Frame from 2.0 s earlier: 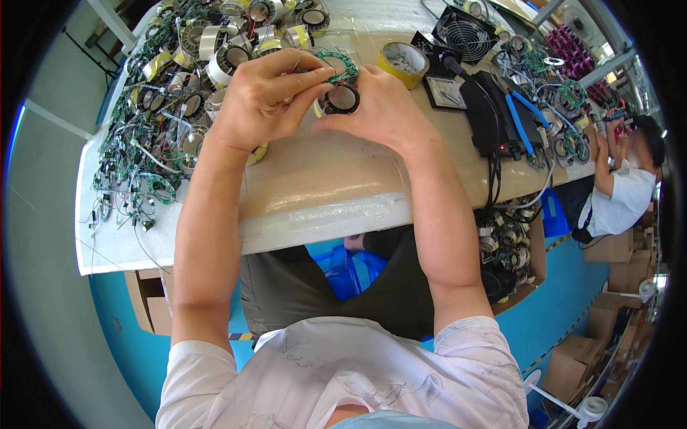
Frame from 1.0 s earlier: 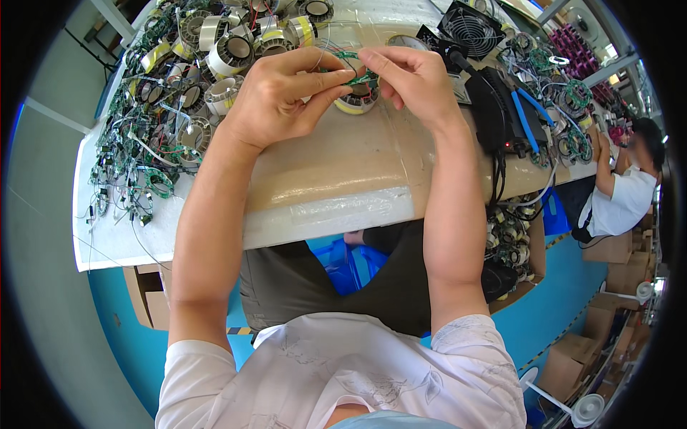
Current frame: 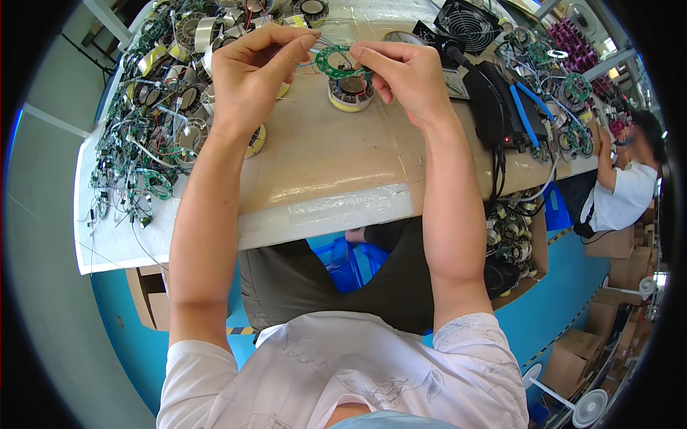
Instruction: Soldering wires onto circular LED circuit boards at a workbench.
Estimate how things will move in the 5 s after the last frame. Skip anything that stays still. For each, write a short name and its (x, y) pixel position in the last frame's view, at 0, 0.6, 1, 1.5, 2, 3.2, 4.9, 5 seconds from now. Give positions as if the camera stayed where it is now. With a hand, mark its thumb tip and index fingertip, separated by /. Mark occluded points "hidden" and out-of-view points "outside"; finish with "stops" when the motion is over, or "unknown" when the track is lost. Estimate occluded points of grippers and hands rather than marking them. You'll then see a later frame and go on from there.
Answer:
black soldering iron: (457, 55) (457, 55) (457, 55) (457, 55) (493, 78) (415, 123) (430, 99) (433, 100)
thin solder wire: (319, 35) (314, 64) (319, 70) (320, 69) (321, 68) (326, 72) stops
left hand: (305, 42)/(308, 27) (319, 68)/(311, 66) (323, 73)/(316, 70) (324, 72)/(317, 67) (323, 71)/(317, 68) (318, 75)/(312, 71) (322, 74)/(318, 70) (323, 75)/(318, 71)
right hand: (356, 53)/(353, 52) (356, 51)/(354, 50) (359, 52)/(355, 51) (450, 60)/(443, 66) (515, 82)/(500, 81) (432, 128)/(428, 116) (421, 91)/(420, 70) (421, 90)/(419, 70)

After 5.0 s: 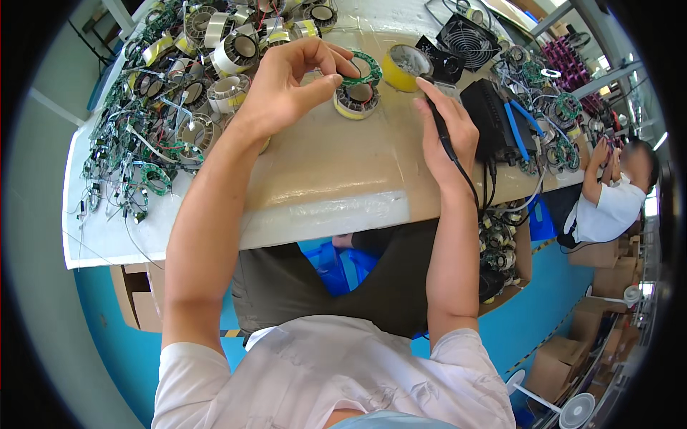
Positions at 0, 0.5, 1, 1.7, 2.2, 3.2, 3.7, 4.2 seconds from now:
black soldering iron: (436, 112) (370, 74) (419, 81) (444, 119) stops
thin solder wire: (337, 77) (339, 74) (341, 72) (356, 77) stops
right hand: (423, 101)/(423, 82) (357, 82)/(346, 64) (402, 86)/(419, 59) (468, 124)/(451, 107) unknown

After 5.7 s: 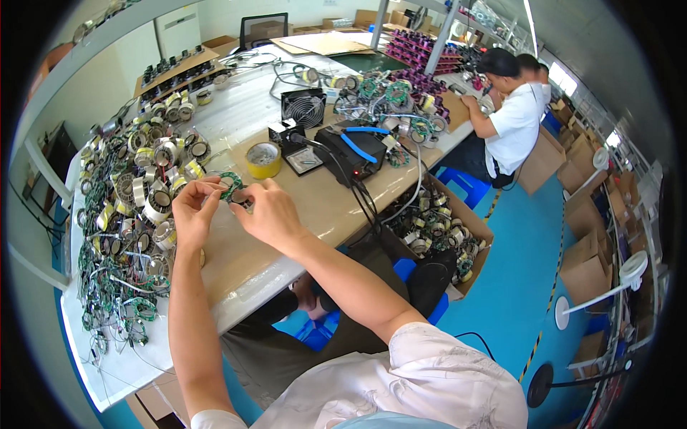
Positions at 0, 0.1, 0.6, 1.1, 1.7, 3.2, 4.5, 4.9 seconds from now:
green ring circuit board with wires: (229, 187) (225, 186) (315, 84) (430, 100) hidden hidden hidden hidden
motor stator with yellow tape: (243, 202) (236, 203) (308, 113) (429, 109) hidden hidden hidden hidden
motor stator with yellow tape: (194, 171) (194, 171) (194, 171) (194, 171) (194, 171) (229, 207) hidden hidden
green ring circuit board with wires: hidden hidden hidden hidden hidden (161, 281) (189, 246) (193, 235)
left hand: (217, 192)/(216, 194) (213, 191)/(212, 193) (186, 184)/(188, 187) (218, 179)/(217, 182) (258, 202)/(257, 181) (154, 275)/(154, 258) (183, 260)/(170, 251) unknown
right hand: (238, 206)/(247, 198) (236, 198)/(243, 195) (330, 93)/(326, 92) (437, 108)/(441, 111) (270, 102)/(273, 98) (248, 207)/(241, 195) (204, 251)/(187, 236) (207, 236)/(196, 227)

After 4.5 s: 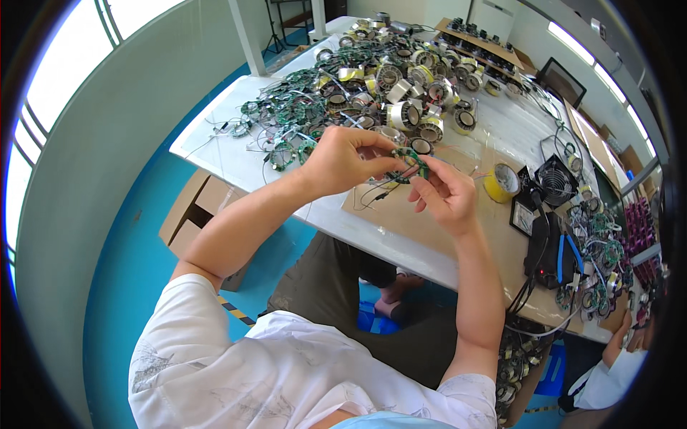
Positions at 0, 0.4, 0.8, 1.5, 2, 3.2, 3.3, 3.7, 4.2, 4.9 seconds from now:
green ring circuit board with wires: (409, 165) (416, 163) (413, 170) (422, 148) (454, 166) (459, 152) stops
thin solder wire: hidden (218, 145) (204, 112) (268, 259) hidden hidden hidden hidden hidden hidden
left hand: (395, 167)/(391, 150) (220, 65)/(196, 66) (210, 120)/(215, 122) (272, 282)/(263, 278) (444, 174)/(440, 159) (449, 152)/(456, 138) (447, 151)/(455, 138) (445, 151)/(455, 140) (444, 152)/(456, 142) (446, 153)/(458, 145)
right hand: (414, 182)/(414, 159) (425, 177)/(423, 162) (420, 179)/(419, 166) (430, 162)/(429, 146) (463, 173)/(459, 154) (455, 166)/(453, 159) stops

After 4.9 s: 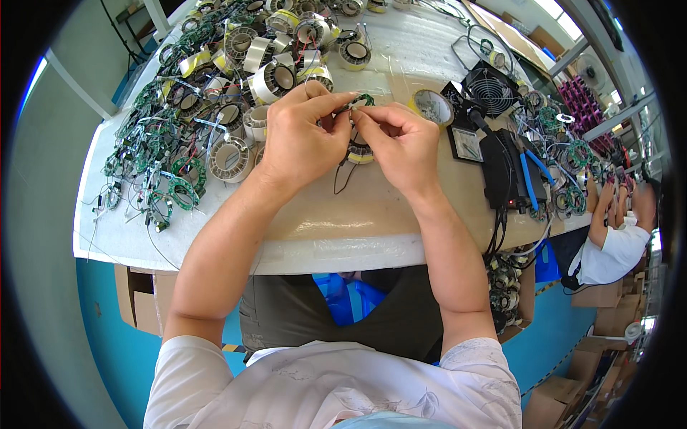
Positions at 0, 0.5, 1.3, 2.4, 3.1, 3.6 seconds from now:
motor stator with yellow tape: (360, 148) (360, 148) (360, 148) (360, 148) (373, 142) (383, 152)
left hand: (343, 112)/(356, 95) (343, 115)/(358, 98) (346, 114)/(358, 95) (345, 117)/(350, 94) (354, 112)/(363, 96) (361, 135)/(373, 114)
right hand: (359, 118)/(358, 113) (359, 120)/(358, 116) (357, 121)/(365, 117) (404, 140)/(384, 113) (372, 151)/(375, 153) (385, 150)/(381, 144)

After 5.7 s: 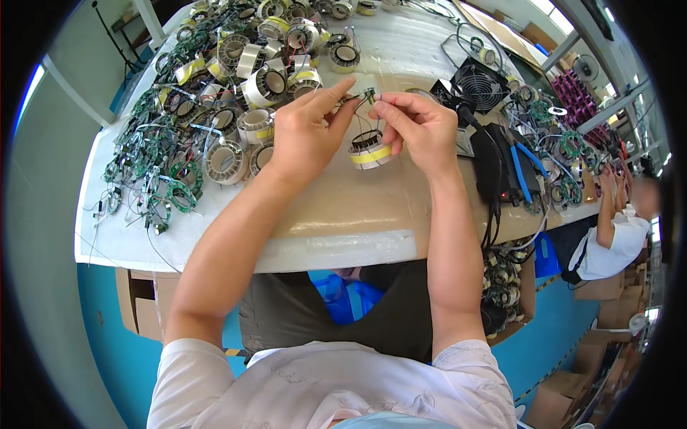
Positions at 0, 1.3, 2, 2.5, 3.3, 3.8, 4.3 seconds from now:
motor stator with yellow tape: (370, 150) (363, 154) (362, 147) stops
left hand: (352, 106)/(351, 84) (346, 110)/(354, 95) (346, 97)/(348, 99) (345, 99)/(345, 97) (347, 101)/(349, 98) (351, 102)/(353, 96) (351, 105)/(354, 95)
right hand: (382, 105)/(377, 100) (362, 113)/(362, 108) (369, 102)/(375, 100) (372, 100)/(376, 95) (366, 108)/(371, 106) (373, 102)/(374, 100) (371, 103)/(372, 102)

